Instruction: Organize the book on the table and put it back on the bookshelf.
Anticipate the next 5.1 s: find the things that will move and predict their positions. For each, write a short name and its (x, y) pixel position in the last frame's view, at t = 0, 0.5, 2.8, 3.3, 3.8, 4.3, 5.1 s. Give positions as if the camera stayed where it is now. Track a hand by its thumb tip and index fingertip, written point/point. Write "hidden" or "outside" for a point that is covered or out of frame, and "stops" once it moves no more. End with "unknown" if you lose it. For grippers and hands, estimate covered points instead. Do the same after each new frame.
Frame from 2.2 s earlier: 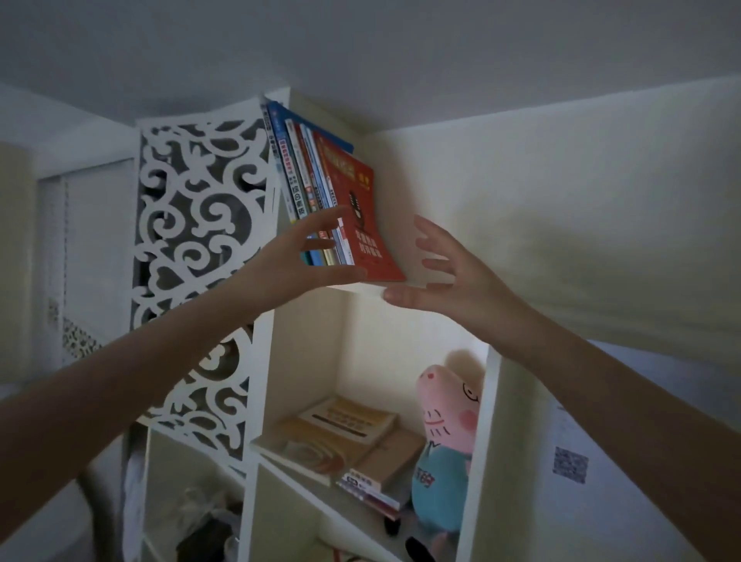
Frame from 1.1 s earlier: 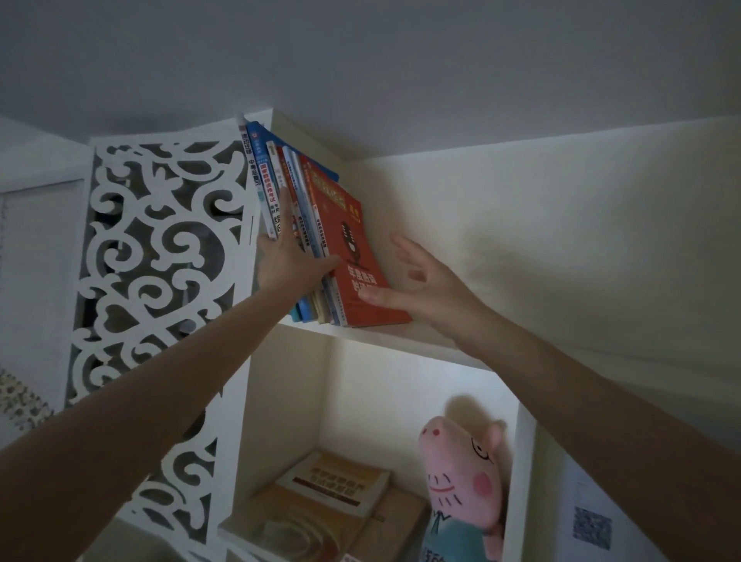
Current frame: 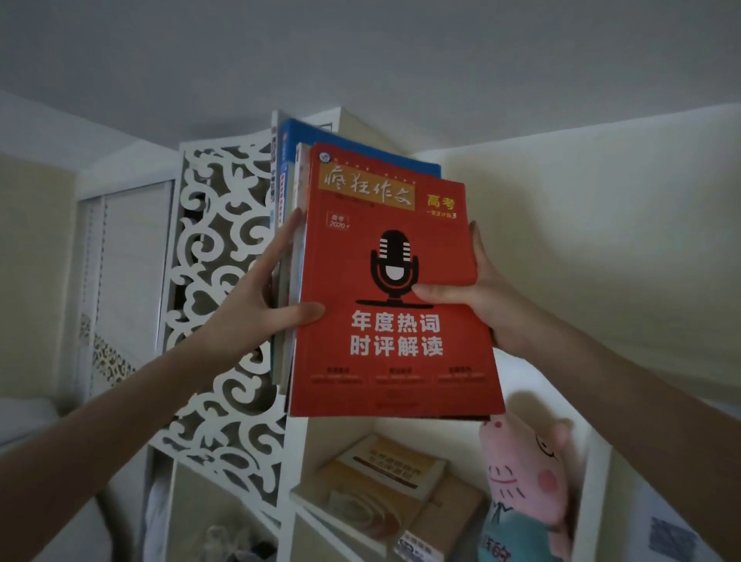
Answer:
stack of magazines with red cover: (388, 284) (446, 408) hidden hidden hidden hidden hidden
left hand: (318, 303)/(295, 209) (343, 397)/(325, 270) unknown
right hand: (413, 299)/(460, 220) (485, 408)/(617, 270) unknown

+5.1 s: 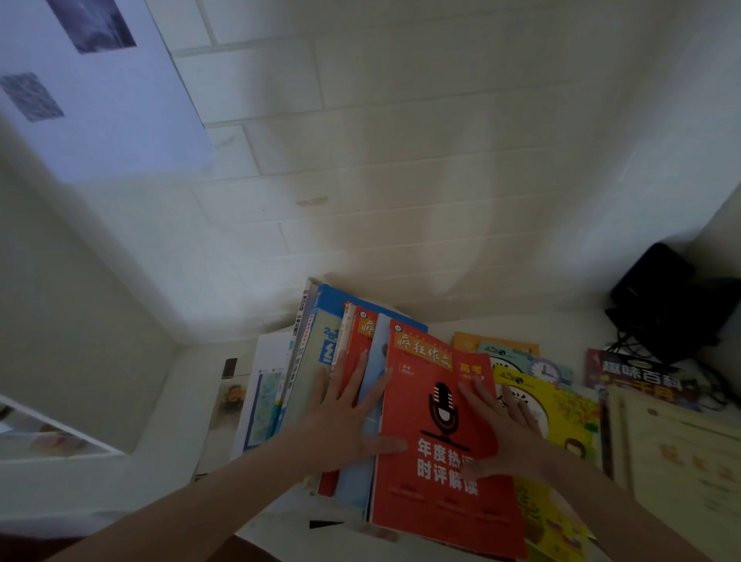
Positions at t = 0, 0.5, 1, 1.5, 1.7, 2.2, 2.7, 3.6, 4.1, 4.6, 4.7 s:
stack of magazines with red cover: (405, 423) (418, 421) (403, 423) (272, 381) stops
orange and white textbook: hidden hidden hidden outside outside outside outside outside outside (56, 476) (110, 455)
left hand: (405, 451)/(393, 364) (432, 448)/(412, 363) (378, 372)/(360, 315) outside outside outside outside outside outside outside (79, 531)/(41, 411)
right hand: (459, 478)/(461, 381) (479, 481)/(492, 381) (419, 429)/(450, 321) outside outside outside outside outside outside outside/(104, 390) (134, 538)/(146, 381)

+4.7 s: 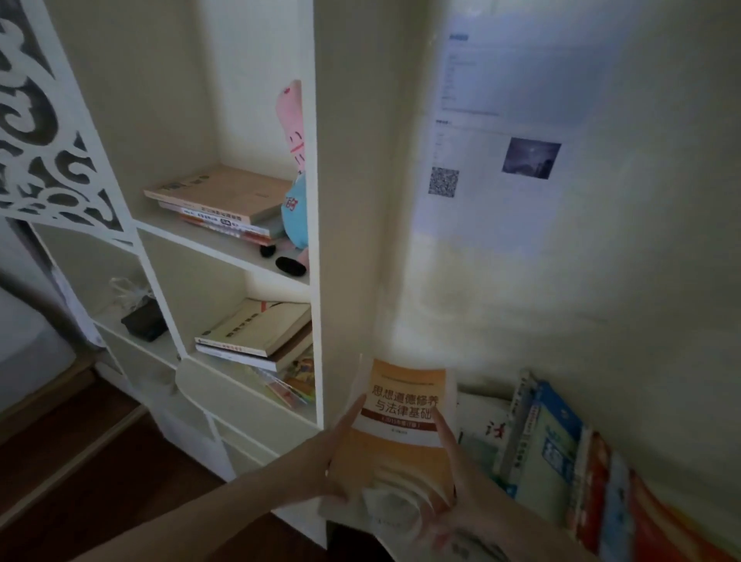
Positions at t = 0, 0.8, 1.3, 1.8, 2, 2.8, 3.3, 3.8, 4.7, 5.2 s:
orange and white textbook: (399, 452) (400, 442) (367, 423) stops
stack of books with pink storybook: (222, 203) (222, 203) (222, 203) (222, 203) (222, 203) (222, 192) (218, 192) (225, 166) (174, 154) (144, 157)
pink pig plush toy: (294, 180) (294, 180) (294, 180) (294, 180) (294, 180) (294, 180) (294, 180) (308, 133) (274, 171) (274, 171)
left hand: (359, 496)/(362, 390) (381, 443)/(378, 375) (358, 395)/(361, 327) (222, 208)/(199, 171) (220, 206)/(182, 187) (237, 242)/(234, 190) (242, 242)/(258, 196) (195, 163)/(187, 129) (154, 144)/(125, 106) (100, 116)/(87, 91)
right hand: (410, 533)/(430, 405) (418, 474)/(442, 410) (375, 417)/(402, 339) (211, 293)/(232, 203) (176, 229)/(222, 159) (222, 236)/(247, 163) (236, 231)/(252, 167) (204, 194)/(262, 124) (173, 149)/(225, 118) (151, 138)/(205, 66)

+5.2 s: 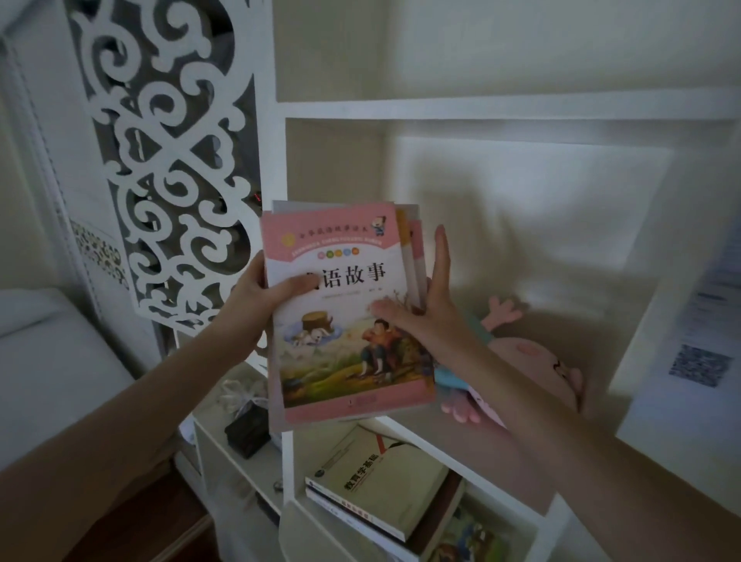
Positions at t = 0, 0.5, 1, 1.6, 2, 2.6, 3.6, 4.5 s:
stack of books with pink storybook: (345, 315) (408, 468) outside hidden hidden hidden hidden hidden
left hand: (326, 282)/(305, 247) (370, 386)/(345, 309) outside/(470, 384) unknown
right hand: (371, 305)/(431, 228) (431, 404)/(457, 314) outside/(631, 451) outside outside unknown

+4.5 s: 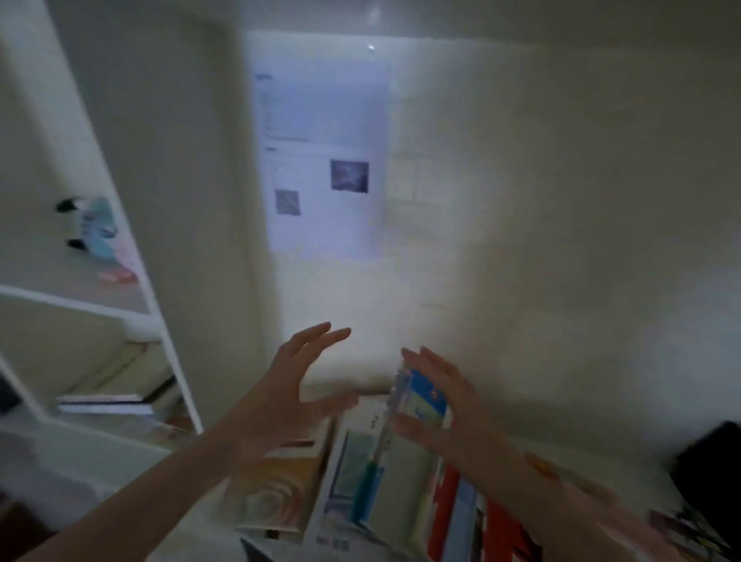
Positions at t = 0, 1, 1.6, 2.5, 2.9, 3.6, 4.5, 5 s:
cream textbook and brown book stack: (122, 380) (122, 380) (122, 380) (121, 372) (119, 389) (81, 450) (60, 482) (76, 513)
left hand: (356, 412)/(351, 322) (1, 314)/outside (31, 395)/(20, 359) (123, 381)/(112, 391) (109, 407)/(103, 408) (39, 474)/(47, 459) (7, 499)/outside (7, 542)/outside
right hand: (388, 417)/(401, 345) outside/(7, 273) (10, 393)/(39, 338) (134, 385)/(180, 352) (103, 425)/(169, 380) (59, 441)/(124, 382) (61, 487)/(100, 411) (80, 527)/(112, 441)

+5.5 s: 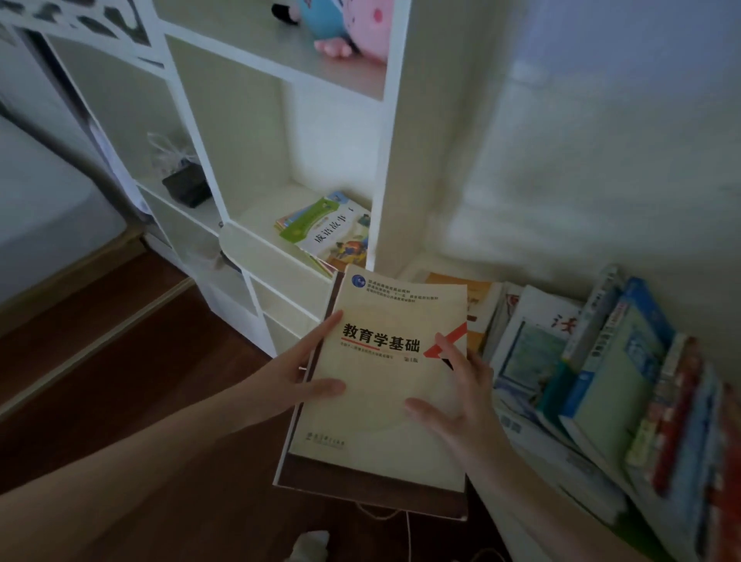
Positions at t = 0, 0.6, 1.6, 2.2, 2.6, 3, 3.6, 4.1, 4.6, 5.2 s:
cream textbook and brown book stack: (382, 388) (441, 331) (419, 320) stops
stack of storybooks with green cover: (330, 234) (330, 234) (330, 234) (334, 221) (340, 216) (322, 220) (280, 243) (264, 256) (237, 278) (693, 473)
left hand: (344, 385)/(342, 310) (423, 312)/(427, 290) (328, 254)/(323, 256) (338, 249)/(327, 251) (345, 240)/(338, 246) (312, 237)/(283, 219) (277, 274)/(262, 234) (260, 288)/(248, 241) (227, 330)/(218, 256) (576, 472)/(573, 339)
right hand: (398, 405)/(433, 337) (465, 321)/(484, 299) (347, 288)/(343, 266) (313, 269)/(344, 224) (313, 269)/(340, 221) (309, 265)/(337, 222) (290, 262)/(329, 231) (287, 282)/(325, 238) (280, 319)/(314, 259) (675, 510)/outside

